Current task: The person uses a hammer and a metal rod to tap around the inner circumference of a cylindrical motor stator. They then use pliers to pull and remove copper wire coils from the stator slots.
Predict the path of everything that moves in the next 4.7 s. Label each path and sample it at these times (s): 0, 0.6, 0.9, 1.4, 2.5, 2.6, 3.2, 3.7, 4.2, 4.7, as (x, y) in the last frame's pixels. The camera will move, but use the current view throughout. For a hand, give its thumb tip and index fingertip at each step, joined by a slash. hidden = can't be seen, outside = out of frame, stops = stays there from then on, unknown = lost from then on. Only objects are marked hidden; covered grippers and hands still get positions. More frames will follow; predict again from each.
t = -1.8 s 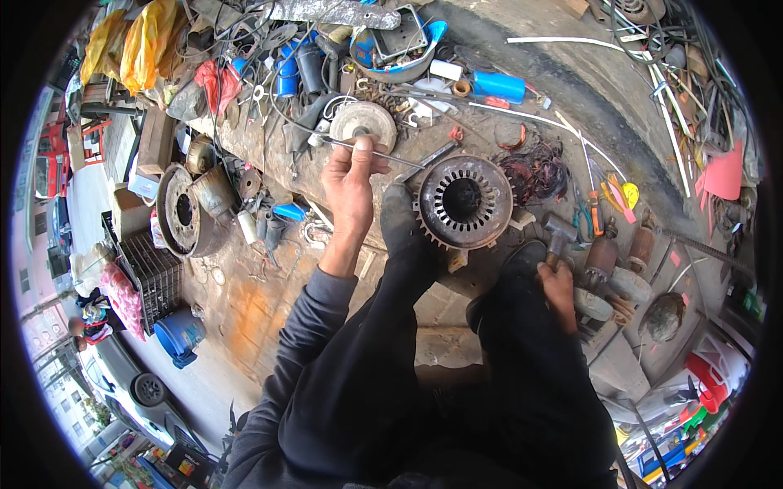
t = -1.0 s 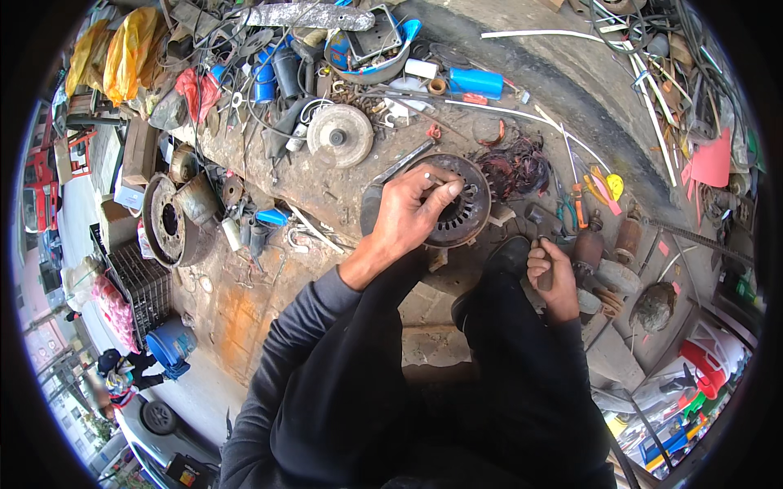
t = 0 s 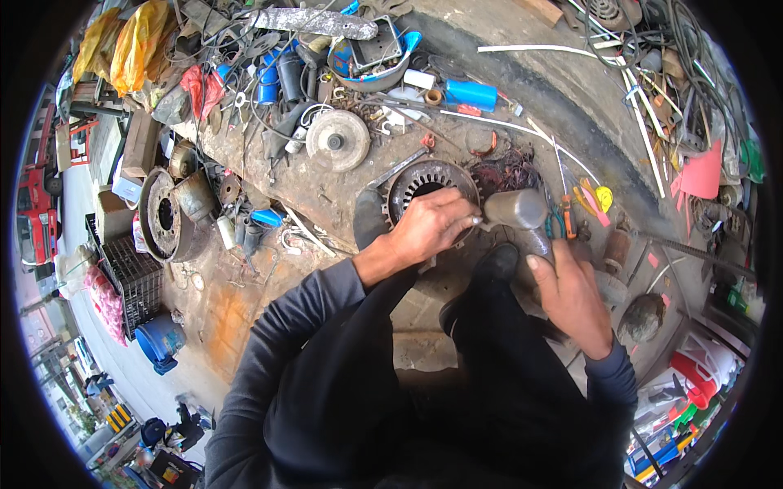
steel hammer with cylindrical head: (519, 211) (545, 190) (555, 192) (525, 189) (488, 200) (491, 193) (537, 171) (521, 177) (473, 192) (534, 176)
thin metal rod: (471, 221) (444, 182) (459, 195) (464, 201) hidden hidden (421, 163) (446, 178) (440, 175) (433, 171)
left hand: (473, 224)/(474, 216) (463, 193)/(461, 187) (470, 203)/(468, 197) (468, 206)/(467, 201) (465, 196)/(458, 189) (465, 192)/(458, 186) (445, 172)/(439, 168) (453, 180)/(447, 171) (451, 201)/(460, 182) (451, 180)/(445, 173)
right hand: (532, 261)/(550, 250) (545, 246)/(550, 265) (550, 262)/(558, 258) (534, 246)/(551, 244) (516, 246)/(532, 221) (516, 243)/(531, 224) (538, 230)/(541, 244) (524, 238)/(536, 242) (497, 244)/(521, 239) (531, 238)/(543, 244)

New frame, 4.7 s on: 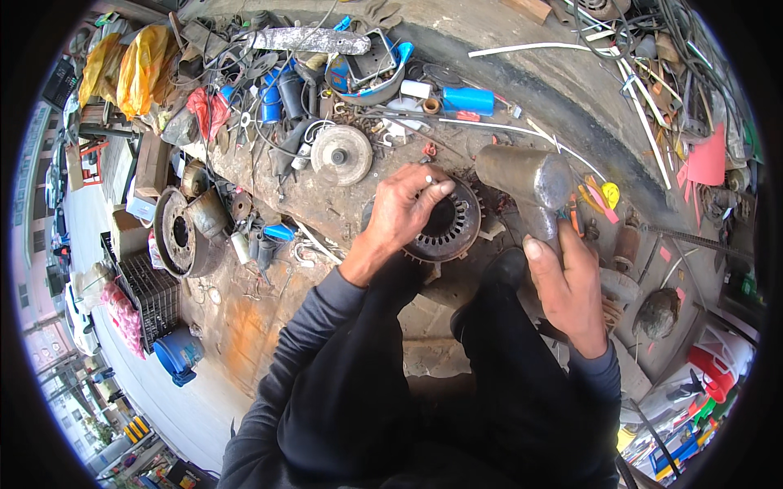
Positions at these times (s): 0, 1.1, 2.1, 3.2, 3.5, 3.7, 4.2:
steel hammer with cylindrical head: (527, 180) (502, 229) (512, 176) (507, 164) (503, 168) (502, 170) (497, 175)
thin metal rod: (432, 181) hidden (422, 178) (406, 174) (405, 182) stops
left hand: (449, 189)/(443, 182) (449, 200)/(456, 181) (441, 186)/(440, 183) (424, 177)/(428, 177) (427, 184)/(427, 182) (427, 186)/(426, 184) (430, 190)/(427, 188)
right hand: (527, 242)/(541, 247) (501, 279)/(527, 259) (514, 241)/(525, 235) (513, 227)/(526, 223) (511, 232)/(527, 230) (511, 232)/(528, 234) (506, 237)/(523, 231)

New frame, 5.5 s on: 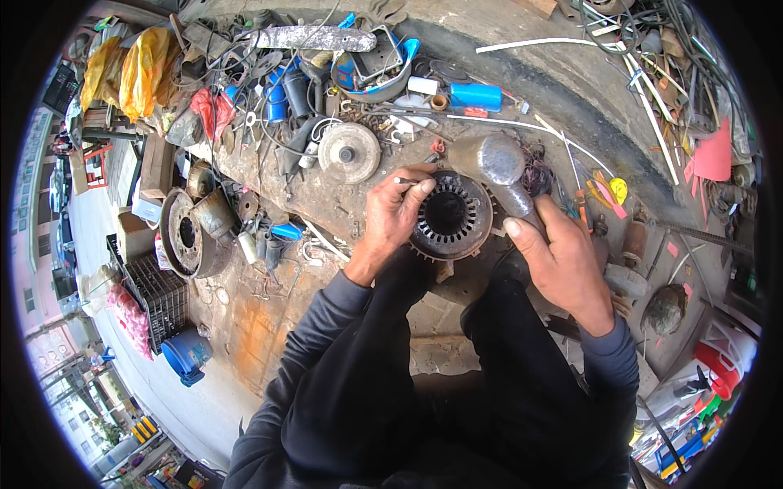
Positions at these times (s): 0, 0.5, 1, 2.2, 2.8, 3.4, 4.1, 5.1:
steel hammer with cylindrical head: (492, 163) (493, 166) (492, 168) (483, 167) (462, 200) (459, 177) (445, 230) (455, 193)
thin metal rod: (409, 181) (399, 184) (414, 187) (400, 192) (412, 203) (389, 204) hidden (396, 222)
left hand: (431, 184)/(429, 183) (422, 185)/(427, 184) (434, 190)/(430, 186) (421, 192)/(417, 191) (427, 208)/(422, 199) (413, 203)/(408, 200) (423, 222)/(418, 204) (417, 220)/(410, 218)
right hand: (510, 224)/(528, 223) (509, 226)/(526, 223) (508, 228)/(526, 226) (504, 228)/(525, 226) (487, 262)/(517, 247) (490, 231)/(512, 226) (471, 280)/(505, 259) (483, 246)/(506, 237)

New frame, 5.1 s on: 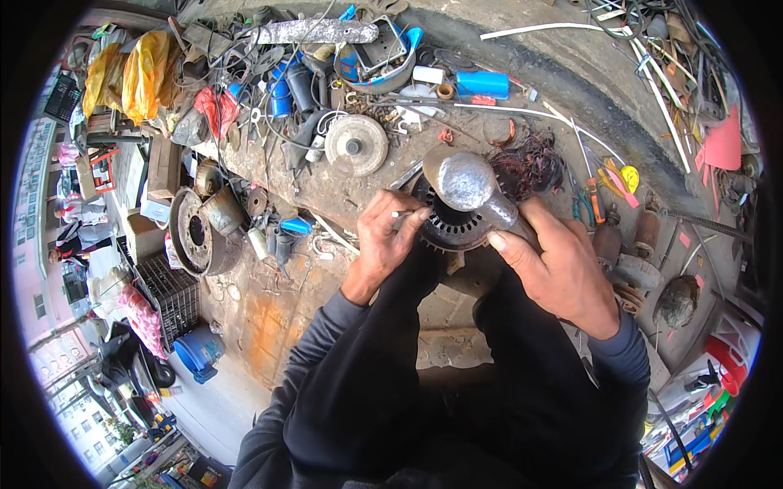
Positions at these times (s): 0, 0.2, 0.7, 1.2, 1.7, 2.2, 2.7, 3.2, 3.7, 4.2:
steel hammer with cylindrical head: (464, 182) (443, 209) (444, 212) (467, 223) (468, 198) (464, 217) (448, 224) (483, 199) (458, 244) (490, 209)
thin metal rod: (405, 214) (404, 220) (403, 232) (418, 229) (405, 237) (410, 225) (411, 233) (412, 242) (415, 247) (418, 252)
left hand: (427, 212)/(419, 209) (429, 216)/(423, 203) (426, 222)/(421, 214) (433, 224)/(431, 212) (429, 230)/(424, 224) (428, 226)/(425, 218) (438, 238)/(434, 225) (438, 237)/(431, 231) (443, 246)/(445, 219) (442, 244)/(435, 236)
right hand: (494, 237)/(518, 227) (484, 269)/(516, 251) (484, 259)/(508, 247) (494, 284)/(524, 264) (497, 257)/(519, 251) (496, 276)/(518, 252) (493, 268)/(519, 258) (509, 256)/(531, 249) (495, 299)/(524, 271) (514, 266)/(538, 260)

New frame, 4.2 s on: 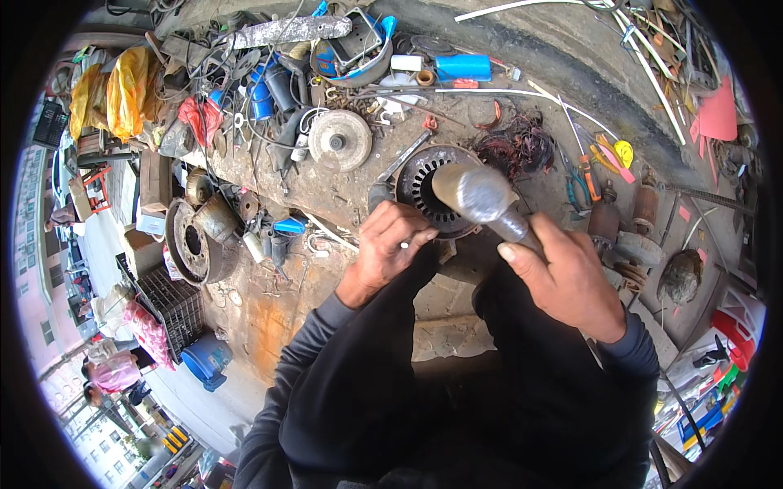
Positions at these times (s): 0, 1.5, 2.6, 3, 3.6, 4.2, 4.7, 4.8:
steel hammer with cylindrical head: (475, 194) (492, 204) (491, 207) (443, 306) (566, 161) (553, 201) stops
thin metal rod: (407, 243) (417, 248) (426, 241) (446, 239) (374, 203) (363, 180) (355, 179) (358, 175)
left hand: (432, 233)/(424, 226) (442, 237)/(436, 227) (449, 237)/(446, 225) (450, 234)/(453, 224) (396, 200)/(391, 197) (368, 173)/(372, 174) (360, 173)/(369, 175) (360, 168)/(373, 172)
right hand: (504, 252)/(530, 245) (515, 267)/(543, 255) (517, 264)/(543, 252) (495, 316)/(528, 286) (555, 208)/(556, 223) (542, 223)/(539, 232) stops

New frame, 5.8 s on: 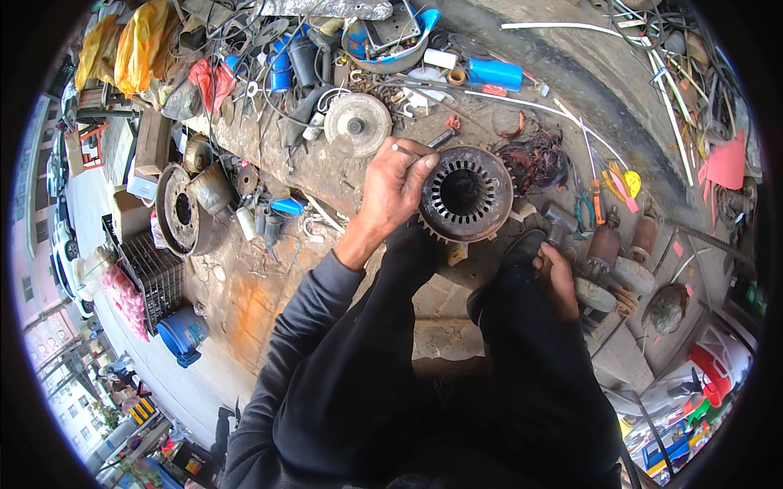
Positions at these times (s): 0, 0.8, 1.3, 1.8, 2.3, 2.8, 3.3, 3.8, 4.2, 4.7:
steel hammer with cylindrical head: (559, 220) (559, 219) (576, 232) (528, 251) (491, 203) (505, 191) (543, 186) (545, 191) (576, 251) (541, 251)
thin metal rod: (412, 154) (438, 167) (470, 198) (467, 188) (460, 187) (453, 186) (429, 161) (457, 188) (487, 197) (484, 192)
cylindrical motor stator: (464, 194) (464, 194) (479, 211) (477, 206) (476, 207) (471, 208) (474, 208) (474, 208) (483, 217) (482, 215)
left hand: (434, 159)/(432, 161) (457, 171)/(457, 164) (470, 193)/(478, 182) (461, 191)/(471, 178) (456, 191)/(463, 172) (458, 188)/(461, 175) (452, 162)/(452, 164) (471, 181)/(470, 168) (480, 197)/(485, 181) (474, 195)/(482, 181)
right hand: (545, 242)/(540, 252) (548, 239)/(542, 250) (556, 288)/(569, 266) (533, 280)/(552, 263) (520, 256)/(540, 246) (520, 246)/(536, 236) (536, 248)/(546, 249) (537, 251)/(548, 248) (551, 294)/(567, 263) (540, 276)/(557, 258)

